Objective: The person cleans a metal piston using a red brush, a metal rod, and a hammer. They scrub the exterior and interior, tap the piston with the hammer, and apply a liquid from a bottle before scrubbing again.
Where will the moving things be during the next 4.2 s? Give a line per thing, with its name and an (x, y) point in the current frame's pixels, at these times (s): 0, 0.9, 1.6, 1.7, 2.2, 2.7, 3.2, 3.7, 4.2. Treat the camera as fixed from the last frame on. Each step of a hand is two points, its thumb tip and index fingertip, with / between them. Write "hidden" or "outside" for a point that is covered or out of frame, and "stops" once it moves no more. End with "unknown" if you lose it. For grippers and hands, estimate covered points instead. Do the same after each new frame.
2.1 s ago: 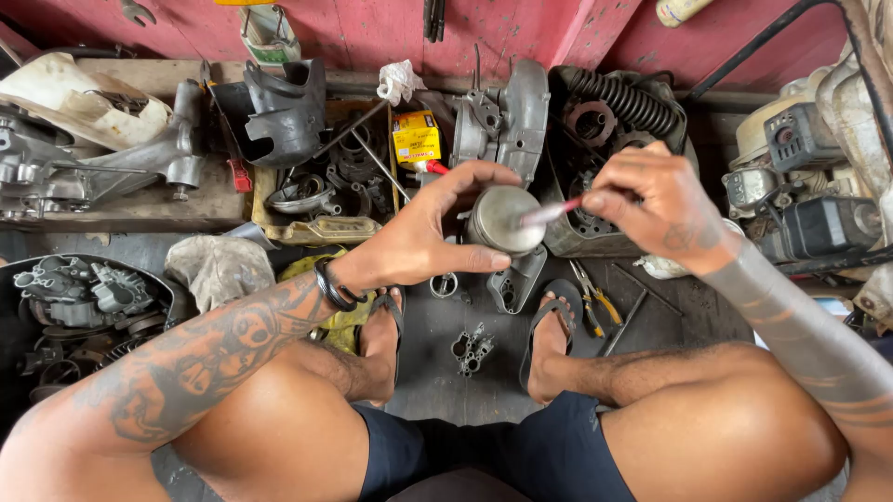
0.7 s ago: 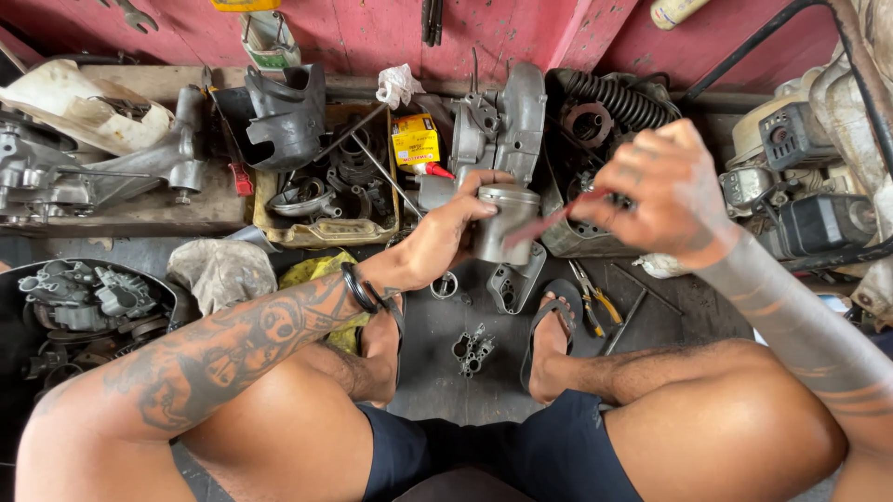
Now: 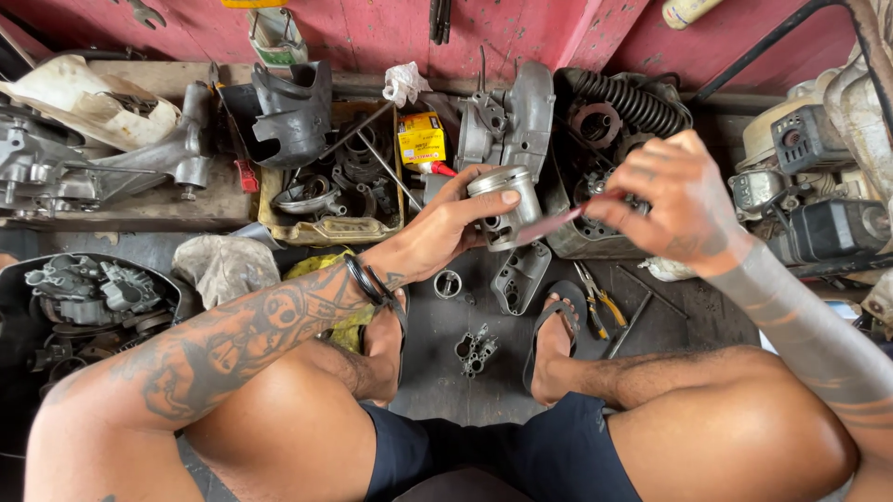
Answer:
metal piston: (508, 208) (505, 180) (558, 208) (565, 211) (589, 238) (514, 225) (501, 266) (516, 282) (484, 271)
red-handled brush: (561, 219) (597, 212) (655, 249) (668, 246) (688, 218) (564, 258) (539, 258) (547, 277) (516, 267)
left hand: (506, 201)/(516, 177) (501, 171)/(506, 150) (564, 210)/(543, 171) (553, 202)/(548, 165) (589, 222)/(610, 193) (518, 195)/(524, 201) (512, 241)/(506, 237) (547, 270)/(534, 255) (480, 242)/(496, 246)
right hand: (584, 211)/(614, 202) (622, 213)/(637, 216) (696, 260)/(692, 263) (710, 259)/(712, 261) (731, 232)/(739, 232) (586, 260)/(584, 255) (562, 265)/(554, 262) (571, 280)/(564, 274) (529, 271)/(535, 276)

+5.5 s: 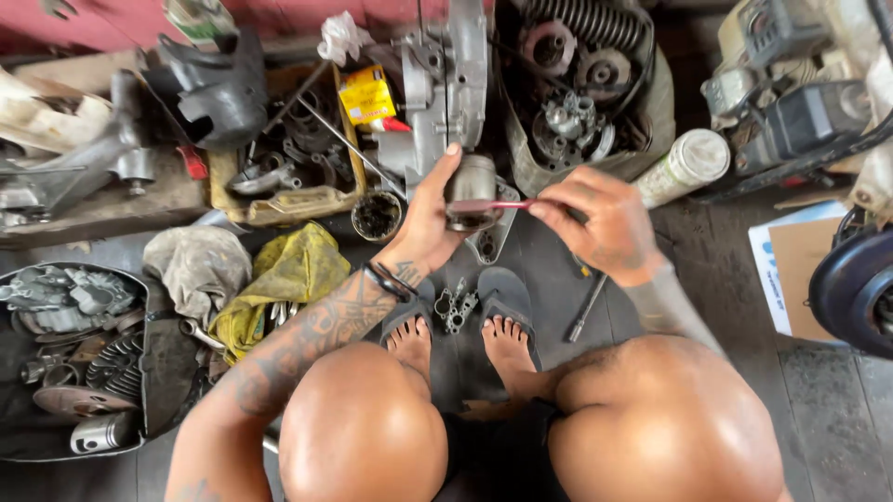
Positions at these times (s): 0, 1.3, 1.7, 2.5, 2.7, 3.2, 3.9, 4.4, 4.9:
metal piston: (472, 192) (472, 167) (465, 169) (486, 178) (483, 180) (486, 182) (492, 181) (494, 192) (497, 207)
red-handled brush: (508, 205) (529, 186) (553, 153) (558, 199) (574, 161) (568, 166) (551, 202) (551, 213) (553, 215)
left hand: (455, 145)/(482, 168) (428, 119)/(473, 125) (422, 113)/(475, 134) (447, 122)/(496, 144) (450, 123)/(500, 147) (450, 128)/(497, 153) (458, 130)/(501, 149) (465, 148)/(494, 158) (489, 157)/(502, 169)
right hand: (532, 205)/(541, 206) (566, 190)/(570, 179) (591, 163)/(596, 157) (599, 197)/(602, 188) (610, 171)/(620, 164) (605, 173)/(612, 169) (588, 209)/(592, 195) (584, 215)/(590, 202) (586, 205)/(592, 202)

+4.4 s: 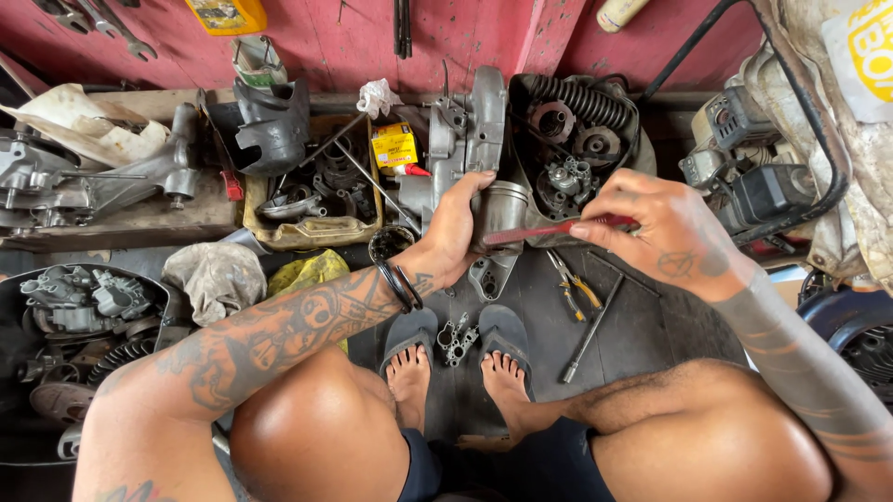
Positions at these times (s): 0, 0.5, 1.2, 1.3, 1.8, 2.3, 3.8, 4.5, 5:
red-handled brush: (553, 230) (554, 233) (564, 200) (560, 218) (569, 208) (572, 204) (553, 236) (569, 211) (567, 204)
left hand: (481, 176)/(504, 189) (501, 186)/(510, 200) (497, 183)/(502, 198) (499, 182)/(502, 197) (487, 184)/(507, 203) (489, 184)/(509, 203) (485, 182)/(508, 198) stops
right hand: (580, 232)/(585, 223) (582, 224)/(586, 224) (594, 199)/(595, 201) (582, 212)/(584, 215) (592, 210)/(601, 199) (598, 208)/(606, 200) (582, 235)/(589, 226) (594, 218)/(599, 206) (596, 211)/(602, 205)

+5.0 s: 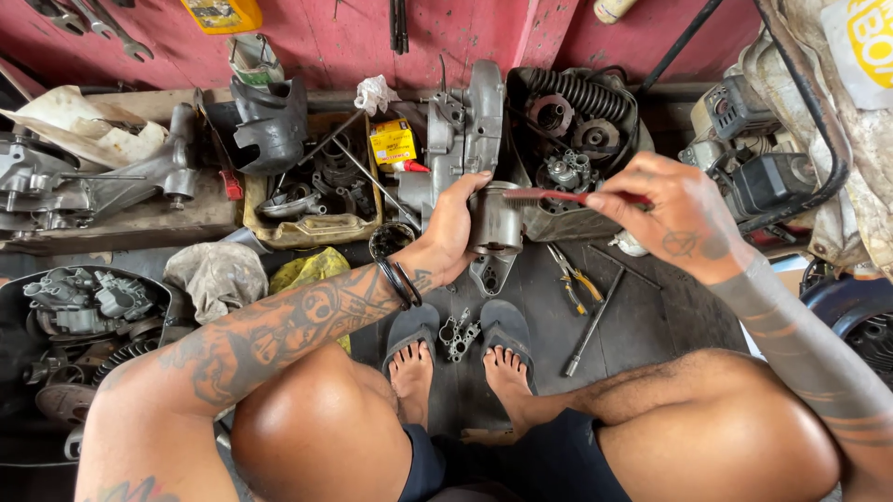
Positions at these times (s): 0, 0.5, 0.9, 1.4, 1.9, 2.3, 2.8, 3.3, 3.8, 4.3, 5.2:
red-handled brush: (567, 197) (564, 194) (555, 222) (555, 218) (564, 196) (548, 230) (556, 227) (567, 207) (571, 196) (564, 210) (574, 205)
right hand: (595, 203)/(601, 198) (594, 202)/(599, 196) (585, 226)/(588, 216) (582, 222)/(588, 211) (592, 204)/(601, 198) (578, 232)/(585, 222) (582, 231)/(588, 220) (594, 214)/(598, 205) (601, 202)/(608, 193) (591, 213)/(597, 205) (599, 212)/(608, 206)

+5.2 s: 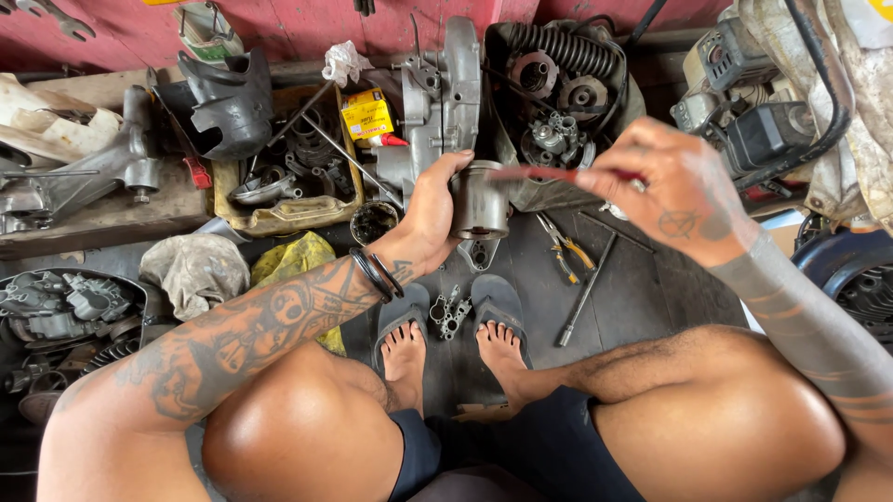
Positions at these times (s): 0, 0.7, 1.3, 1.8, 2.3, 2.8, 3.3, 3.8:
left hand: (461, 154)/(490, 172) (458, 156)/(483, 175) (455, 159)/(482, 175) (457, 157)/(483, 175) (458, 159)/(483, 176) (459, 159)/(482, 176) (467, 154)/(485, 166) (484, 158)/(498, 174)

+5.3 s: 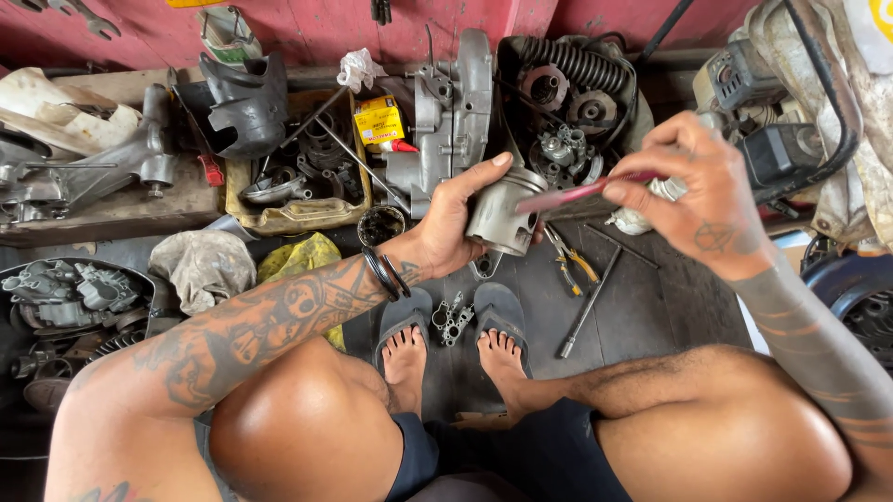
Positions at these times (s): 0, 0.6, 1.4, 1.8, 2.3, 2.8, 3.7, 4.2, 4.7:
metal piston: (508, 211) (505, 206) (502, 206) (492, 183) (485, 157) (474, 166) (415, 195) (390, 185) (408, 130)
red-handled brush: (582, 191) (575, 193) (569, 211) (597, 197) (556, 185) (587, 205) (546, 312) stops
metal T-handle socket wrench: (594, 297) (594, 297) (594, 297) (594, 297) (594, 297) (594, 297) (594, 297) (597, 228) hidden
left hand: (500, 160)/(538, 186) (492, 155)/(529, 178) (488, 149)/(529, 184) (466, 140)/(509, 154) (454, 135)/(456, 131) (449, 135)/(464, 135) (402, 165)/(424, 171) (364, 156)/(398, 160) (379, 92)/(427, 90)
right hand: (608, 192)/(612, 175) (602, 194)/(607, 178) (594, 213)/(598, 195) (622, 205)/(624, 187) (601, 206)/(589, 187) (617, 218)/(600, 200) (495, 358)/(496, 343) (279, 299)/(285, 286) unknown

